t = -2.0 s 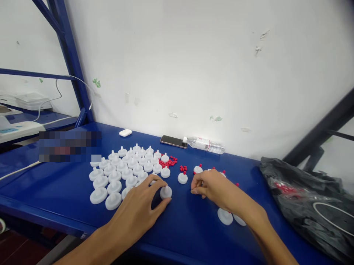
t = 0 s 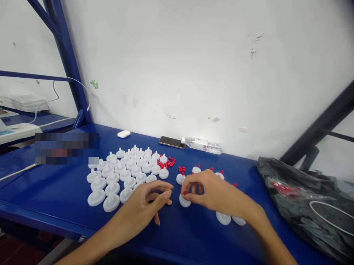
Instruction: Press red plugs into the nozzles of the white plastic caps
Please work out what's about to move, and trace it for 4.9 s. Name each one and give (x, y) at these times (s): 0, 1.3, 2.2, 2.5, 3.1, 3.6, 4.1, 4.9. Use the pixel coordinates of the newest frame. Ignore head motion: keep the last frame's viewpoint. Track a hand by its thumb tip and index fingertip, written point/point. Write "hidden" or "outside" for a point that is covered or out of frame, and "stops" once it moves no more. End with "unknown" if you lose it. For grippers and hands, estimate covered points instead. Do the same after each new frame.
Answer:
white plastic cap with red plug: (180, 179) (196, 171) hidden hidden hidden hidden hidden hidden
white plastic nozzle cap: (185, 200) (199, 205) (199, 205) (199, 205) (199, 205) (199, 205) hidden hidden
white plastic nozzle cap: (152, 178) (151, 179) (166, 194) (165, 193) (176, 185) (190, 184) hidden hidden
small red plug: (185, 193) (204, 197) (204, 197) (204, 197) (204, 197) (204, 197) hidden hidden
left hand: (173, 190)/(174, 187) (154, 186)/(161, 172) (166, 198)/(172, 189) (166, 197)/(170, 184) (164, 195)/(171, 183) (160, 194)/(172, 187) (160, 193)/(172, 189) (163, 206)/(176, 185)
right hand: (186, 196)/(184, 199) (197, 173)/(195, 177) (173, 190)/(173, 189) (169, 194)/(168, 194) (172, 195)/(166, 184) (180, 173)/(180, 182) (174, 187)/(167, 183) (189, 173)/(188, 175)

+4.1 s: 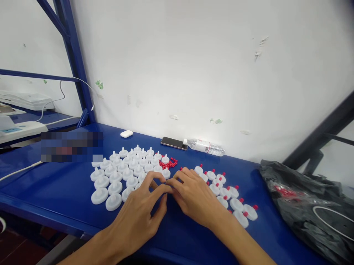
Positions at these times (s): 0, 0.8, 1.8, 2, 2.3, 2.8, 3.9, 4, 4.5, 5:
white plastic nozzle cap: (166, 174) (166, 174) (173, 182) (173, 192) (172, 193) (168, 187) (170, 192) (172, 194) (188, 171) (187, 171)
small red plug: hidden hidden hidden hidden (174, 179) (173, 182) (177, 195) (178, 197) hidden hidden
left hand: (162, 193)/(174, 190) (165, 206)/(178, 185) (171, 214)/(181, 192) (169, 208)/(179, 197) (169, 201)/(184, 199) (159, 195)/(177, 195) (165, 196)/(166, 203) (167, 198)/(170, 204) (164, 201)/(176, 201) (158, 195)/(169, 193)
right hand: (176, 187)/(169, 184) (191, 174)/(190, 176) (182, 179)/(180, 180) (178, 183)/(174, 185) (175, 179)/(173, 181) (174, 183)/(172, 185) (177, 197)/(170, 182) (177, 204)/(165, 179) (181, 176)/(178, 166) (179, 173)/(183, 176)

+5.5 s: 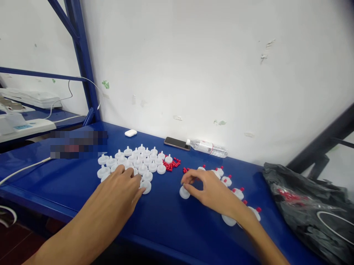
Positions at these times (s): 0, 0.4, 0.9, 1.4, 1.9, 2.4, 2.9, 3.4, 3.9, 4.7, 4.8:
white plastic nozzle cap: (185, 192) (200, 188) (201, 187) (203, 186) (203, 186) (203, 186) (203, 186) (203, 186) hidden hidden hidden
white plastic nozzle cap: (145, 187) (150, 187) (172, 205) (169, 193) (168, 196) (172, 200) (184, 181) (198, 175) (199, 176) stops
white plastic nozzle cap: (161, 169) (161, 169) (161, 169) (161, 169) (161, 169) (161, 169) (161, 169) (161, 169) (164, 170) (172, 193) (171, 193)
small red plug: hidden hidden hidden (182, 180) (172, 194) hidden hidden hidden hidden hidden hidden
small red plug: hidden hidden hidden hidden hidden hidden hidden hidden hidden (181, 176) (178, 184)
left hand: (138, 184)/(138, 187) (147, 181)/(149, 186) (175, 209)/(182, 204) (175, 197)/(178, 182) (174, 200)/(180, 182) (173, 198)/(183, 182) (167, 189)/(182, 180) (170, 197)/(179, 181) (171, 199)/(177, 176) (172, 198)/(180, 176) (171, 197)/(178, 171)
right hand: (188, 185)/(183, 185) (203, 174)/(196, 176) (194, 174)/(192, 178) (179, 182)/(178, 181) (174, 194)/(171, 195) (173, 207)/(166, 176) (177, 184)/(175, 179) (195, 167)/(193, 170) (192, 176)/(185, 170) (182, 177)/(177, 178) (182, 178)/(176, 178)

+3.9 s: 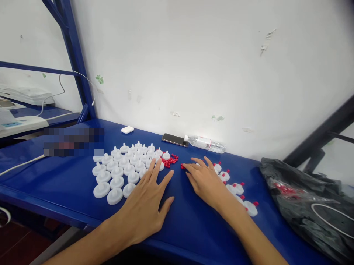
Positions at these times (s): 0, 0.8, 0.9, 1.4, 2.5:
white plastic nozzle cap: (160, 166) (169, 190) stops
small red plug: hidden (178, 172) (175, 181) (179, 181) (174, 191)
right hand: (189, 172)/(183, 166) (179, 174)/(174, 174) (179, 174)/(173, 175) (180, 181)/(178, 185) (172, 197)/(169, 183)

